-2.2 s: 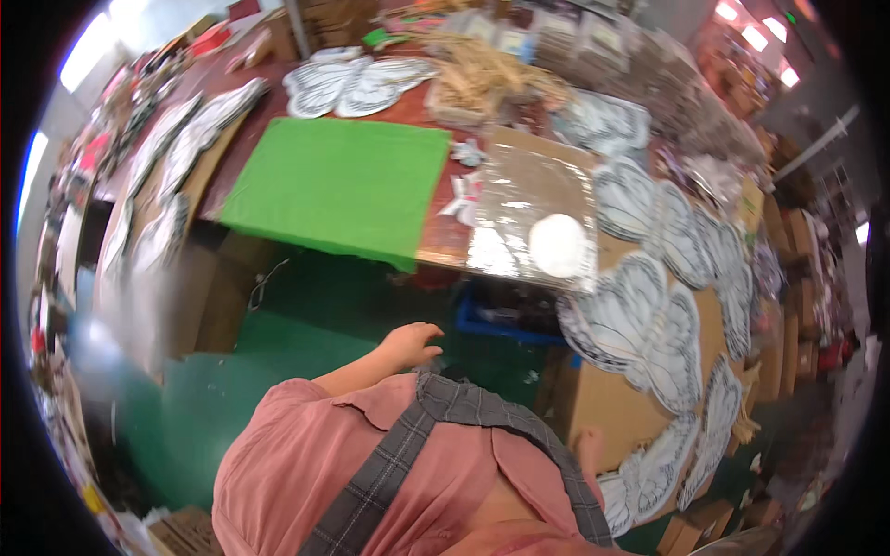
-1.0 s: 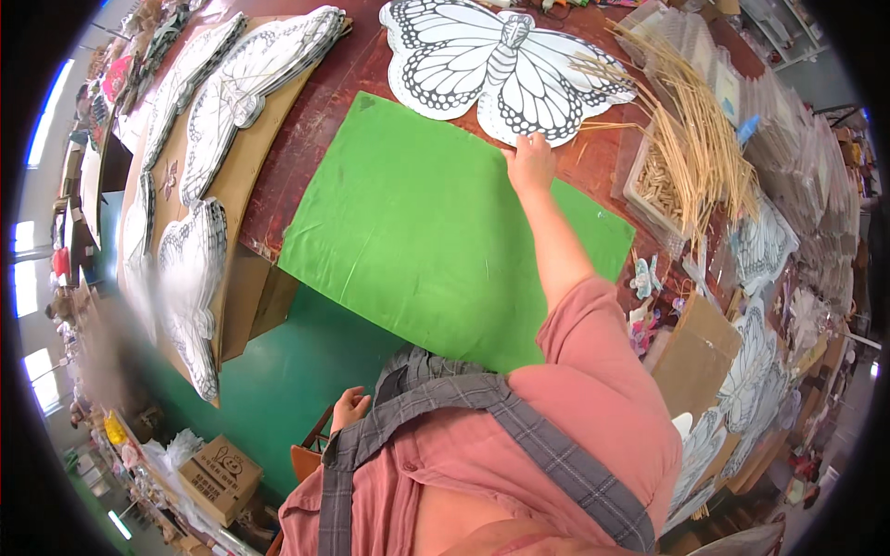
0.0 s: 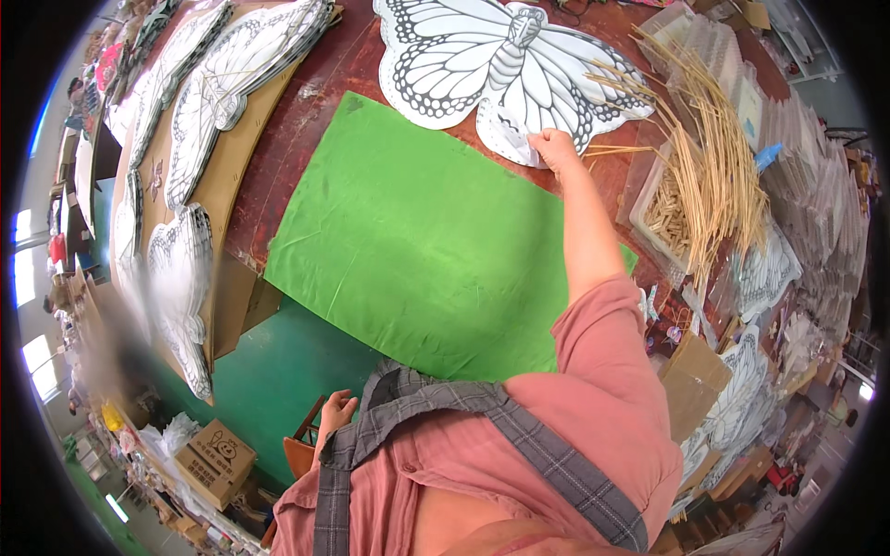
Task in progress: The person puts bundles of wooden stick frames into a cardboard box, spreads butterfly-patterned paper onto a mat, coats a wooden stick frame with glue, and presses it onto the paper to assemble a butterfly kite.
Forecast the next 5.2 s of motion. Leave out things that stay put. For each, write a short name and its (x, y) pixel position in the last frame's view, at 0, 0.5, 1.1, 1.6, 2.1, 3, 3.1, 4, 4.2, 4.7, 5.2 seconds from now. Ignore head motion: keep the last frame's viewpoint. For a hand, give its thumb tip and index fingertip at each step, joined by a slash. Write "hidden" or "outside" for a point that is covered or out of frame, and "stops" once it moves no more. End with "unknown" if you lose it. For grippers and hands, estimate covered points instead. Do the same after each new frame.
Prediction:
butterfly-patterned paper sheet: (509, 60) (513, 58) (515, 53) (510, 57) (485, 117) (423, 247) (424, 248) (461, 257) (470, 264) stops
left hand: (354, 400)/(349, 393) (404, 315)/(399, 295) (467, 213)/(462, 184) unknown
right hand: (526, 140)/(531, 145) (512, 152)/(529, 142) (508, 148)/(521, 137) (527, 145)/(543, 140) (500, 210)/(507, 210) (503, 294)/(539, 282) (505, 297)/(540, 286) (550, 251)/(564, 250) (689, 200)/(687, 202) (702, 186)/(700, 186) (677, 180)/(677, 173)

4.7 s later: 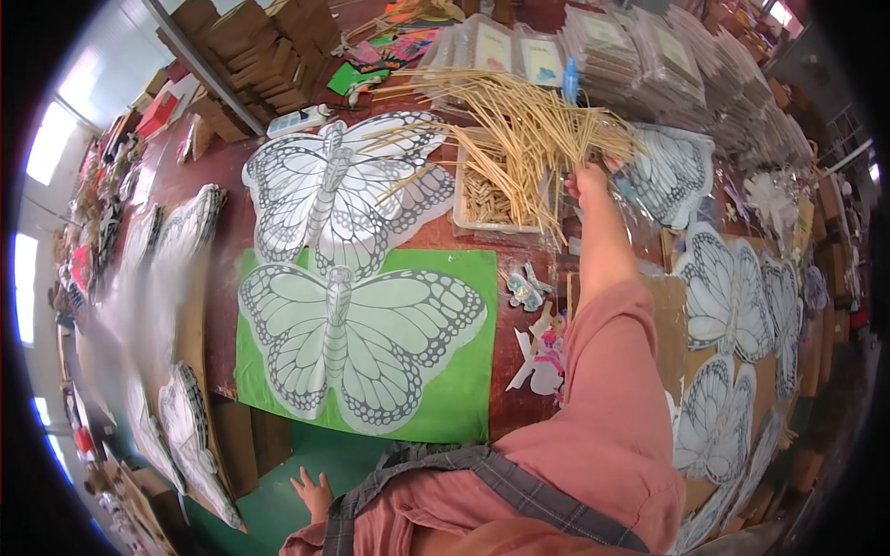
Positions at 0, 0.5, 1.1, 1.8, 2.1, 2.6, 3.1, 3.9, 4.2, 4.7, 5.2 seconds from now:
wooden stick kite frame: hidden (525, 140) (533, 136) (494, 198) (432, 307) (521, 378) (517, 383) (521, 387) (528, 385) (553, 385) (578, 385)
left hand: (324, 476)/(301, 466) (326, 460)/(304, 452) (332, 449)/(311, 440) (288, 326)/(254, 294) (322, 332)/(333, 320) (398, 361)/(410, 358) (393, 370)/(403, 356) (398, 382)/(408, 359) (395, 381)/(405, 359) (410, 380)/(420, 361) (420, 387)/(428, 373)
right hand: (580, 162)/(582, 163) (544, 175)/(544, 169) (555, 171)/(565, 181) (513, 260)/(505, 272) (522, 383)/(512, 390) (508, 453)/(552, 430) (505, 446)/(546, 429) (513, 450)/(550, 434) (517, 447)/(552, 433) (546, 446)/(578, 434) (568, 443)/(597, 432)

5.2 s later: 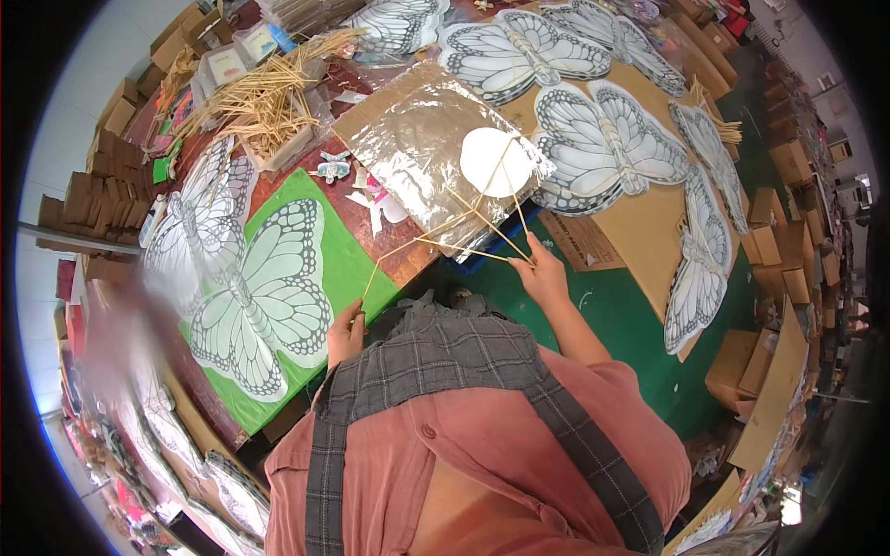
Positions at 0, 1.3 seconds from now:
wooden stick kite frame: (470, 211) (497, 194)
left hand: (360, 315)/(359, 302) (368, 272)/(350, 250)
right hand: (513, 262)/(531, 235) (550, 219)/(565, 202)

